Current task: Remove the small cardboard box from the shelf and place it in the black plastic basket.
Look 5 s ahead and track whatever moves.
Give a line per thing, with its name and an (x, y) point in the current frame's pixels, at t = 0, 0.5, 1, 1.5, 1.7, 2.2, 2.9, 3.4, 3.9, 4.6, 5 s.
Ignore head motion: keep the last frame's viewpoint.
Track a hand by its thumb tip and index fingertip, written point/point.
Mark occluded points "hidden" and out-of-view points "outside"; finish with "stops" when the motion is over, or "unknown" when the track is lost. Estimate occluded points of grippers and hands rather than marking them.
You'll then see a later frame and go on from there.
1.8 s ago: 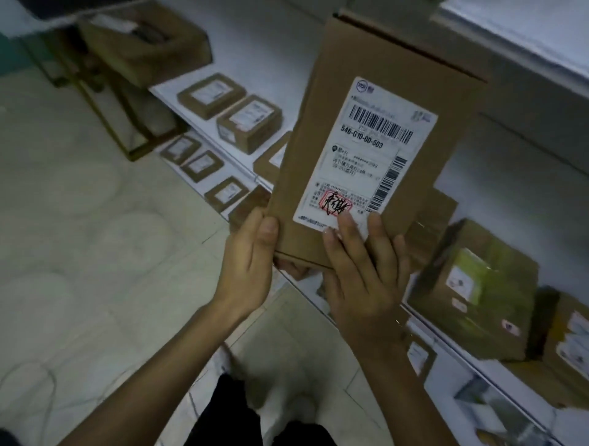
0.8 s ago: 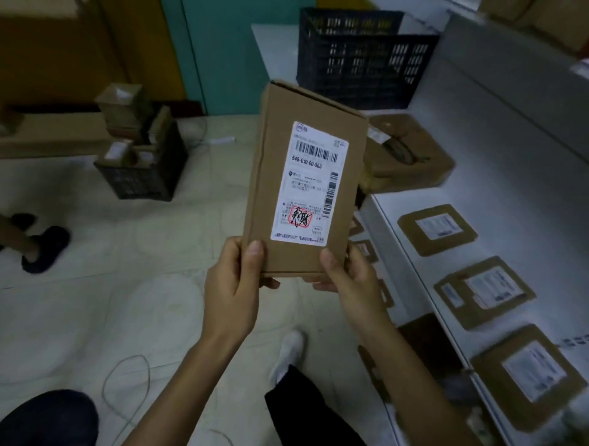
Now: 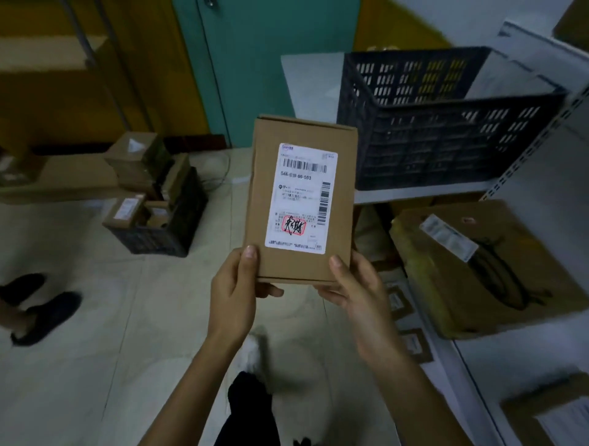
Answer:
small cardboard box with white label: (301, 200) (310, 73) (389, 33) (422, 85) (413, 125) (442, 133) (442, 122) (431, 106) (431, 106) hidden hidden
left hand: (247, 247)/(269, 252) (261, 87)/(278, 107) (339, 33)/(347, 37) (424, 61)/(429, 51) (424, 61)/(420, 65) (425, 56)/(422, 62) (422, 55)/(417, 59) (429, 60)/(459, 37) (405, 153)/(455, 132) unknown
right hand: (331, 259)/(331, 241) (308, 116)/(316, 110) (383, 48)/(392, 57) (417, 87)/(421, 95) (414, 120)/(421, 128) (421, 136)/(435, 137) (418, 125)/(445, 123) (399, 86)/(433, 77) (346, 125)/(405, 104) unknown

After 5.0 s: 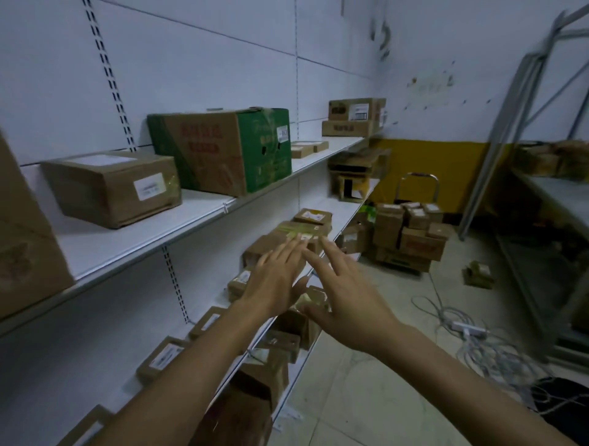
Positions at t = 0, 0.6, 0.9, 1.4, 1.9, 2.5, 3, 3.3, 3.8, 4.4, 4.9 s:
small cardboard box with label and blue-lettered sticker: (300, 150) (300, 150) (300, 150) (300, 150) (300, 150) (303, 149) (317, 145) (336, 160) (394, 249) (446, 398) hidden
left hand: (306, 273)/(305, 235) (370, 208)/(364, 185) (348, 173)/(341, 156) (320, 152)/(310, 146) (311, 139)/(295, 137) (307, 142)/(298, 148) (321, 145)/(315, 146) (349, 164)/(340, 164) (417, 253)/(404, 268) (467, 348)/(497, 400) unknown
right hand: (295, 301)/(299, 241) (385, 190)/(370, 176) (362, 172)/(350, 162) (326, 150)/(319, 146) (315, 153)/(305, 150) (318, 149)/(309, 151) (338, 148)/(330, 146) (354, 164)/(340, 161) (391, 226)/(381, 240) (414, 372)/(424, 389) outside

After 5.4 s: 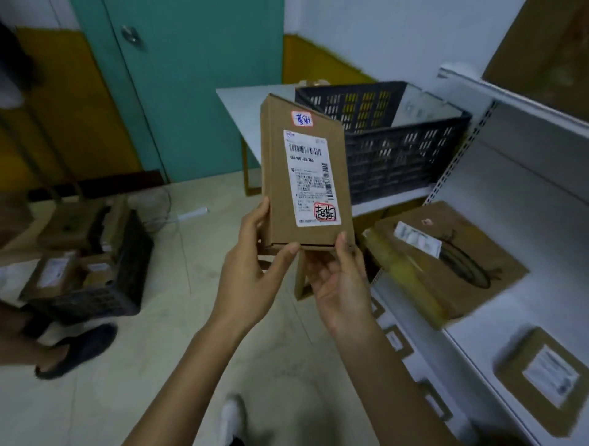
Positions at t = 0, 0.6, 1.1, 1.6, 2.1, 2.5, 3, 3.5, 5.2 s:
small cardboard box with label and blue-lettered sticker: (306, 175) (359, 82) (367, 103) (358, 127) (354, 141) (359, 145) (356, 132) (333, 74) hidden
left hand: (300, 243)/(272, 193) (315, 116)/(311, 94) (341, 99)/(344, 93) (359, 103)/(368, 87) (361, 98)/(368, 91) (358, 105)/(366, 98) (356, 106)/(365, 101) (371, 114)/(396, 104) unknown
right hand: (339, 233)/(331, 227) (346, 111)/(363, 106) (362, 113)/(377, 115) (369, 137)/(372, 133) (362, 148)/(381, 155) (348, 155)/(371, 157) (352, 149)/(372, 149) (349, 92)/(375, 94) unknown

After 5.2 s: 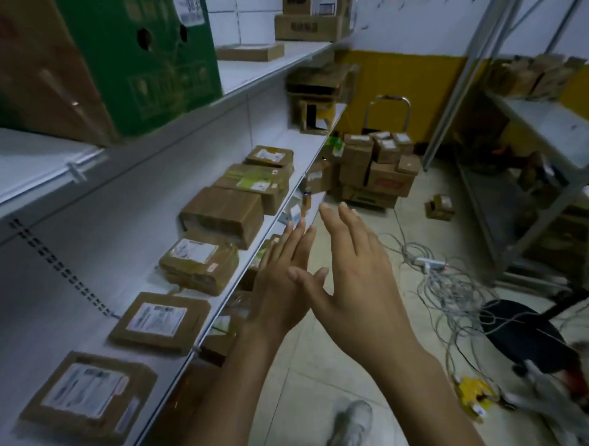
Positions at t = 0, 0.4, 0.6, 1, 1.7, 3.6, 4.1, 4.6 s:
small cardboard box with label and black handwriting: (249, 52) (249, 52) (249, 52) (249, 52) (256, 53) outside hidden hidden
right hand: (292, 265)/(321, 202) (338, 121)/(349, 87) (333, 98)/(334, 77) (306, 55)/(308, 35) (268, 40)/(258, 43) (493, 314)/(503, 395) unknown

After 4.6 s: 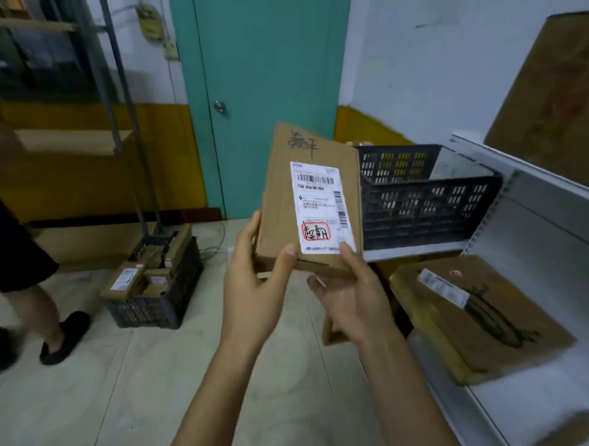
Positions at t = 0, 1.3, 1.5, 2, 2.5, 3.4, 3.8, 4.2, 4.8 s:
small cardboard box with label and black handwriting: (310, 202) (391, 169) (377, 181) (362, 204) (364, 210) (365, 205) stops
large flat cardboard box with fan drawing: (479, 315) (479, 315) (479, 315) (479, 315) (479, 315) (479, 315) (479, 315) (479, 315) (467, 307)
left hand: (297, 240)/(263, 200) (370, 139)/(370, 136) (374, 152)/(375, 143) (370, 155)/(373, 147) (371, 155)/(375, 145) (388, 154)/(405, 144) (366, 236)/(396, 224) (356, 274)/(382, 263) (414, 275)/(396, 288)
right hand: (332, 248)/(319, 232) (395, 166)/(402, 163) (389, 178)/(389, 177) (370, 204)/(368, 211) (373, 213)/(378, 216) (379, 141)/(394, 143) (357, 207)/(374, 213) (353, 252)/(374, 261) (451, 325)/(458, 336)

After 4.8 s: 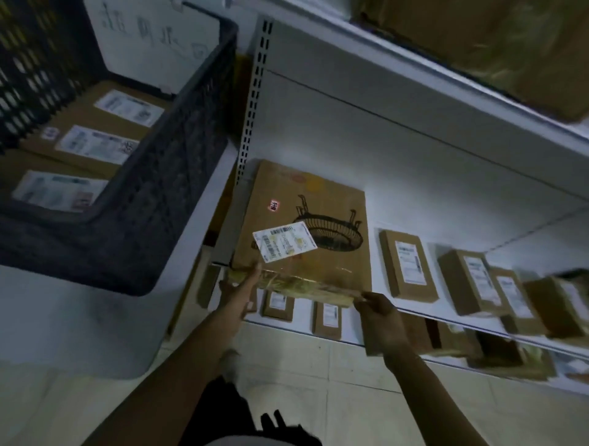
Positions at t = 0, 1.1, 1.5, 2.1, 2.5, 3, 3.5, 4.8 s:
large flat cardboard box with fan drawing: (306, 232) (303, 301) (337, 418) hidden hidden hidden outside outside
left hand: (261, 260)/(238, 276) (301, 360)/(247, 353) outside unknown
right hand: (355, 299)/(357, 296) (378, 285)/(378, 274) unknown

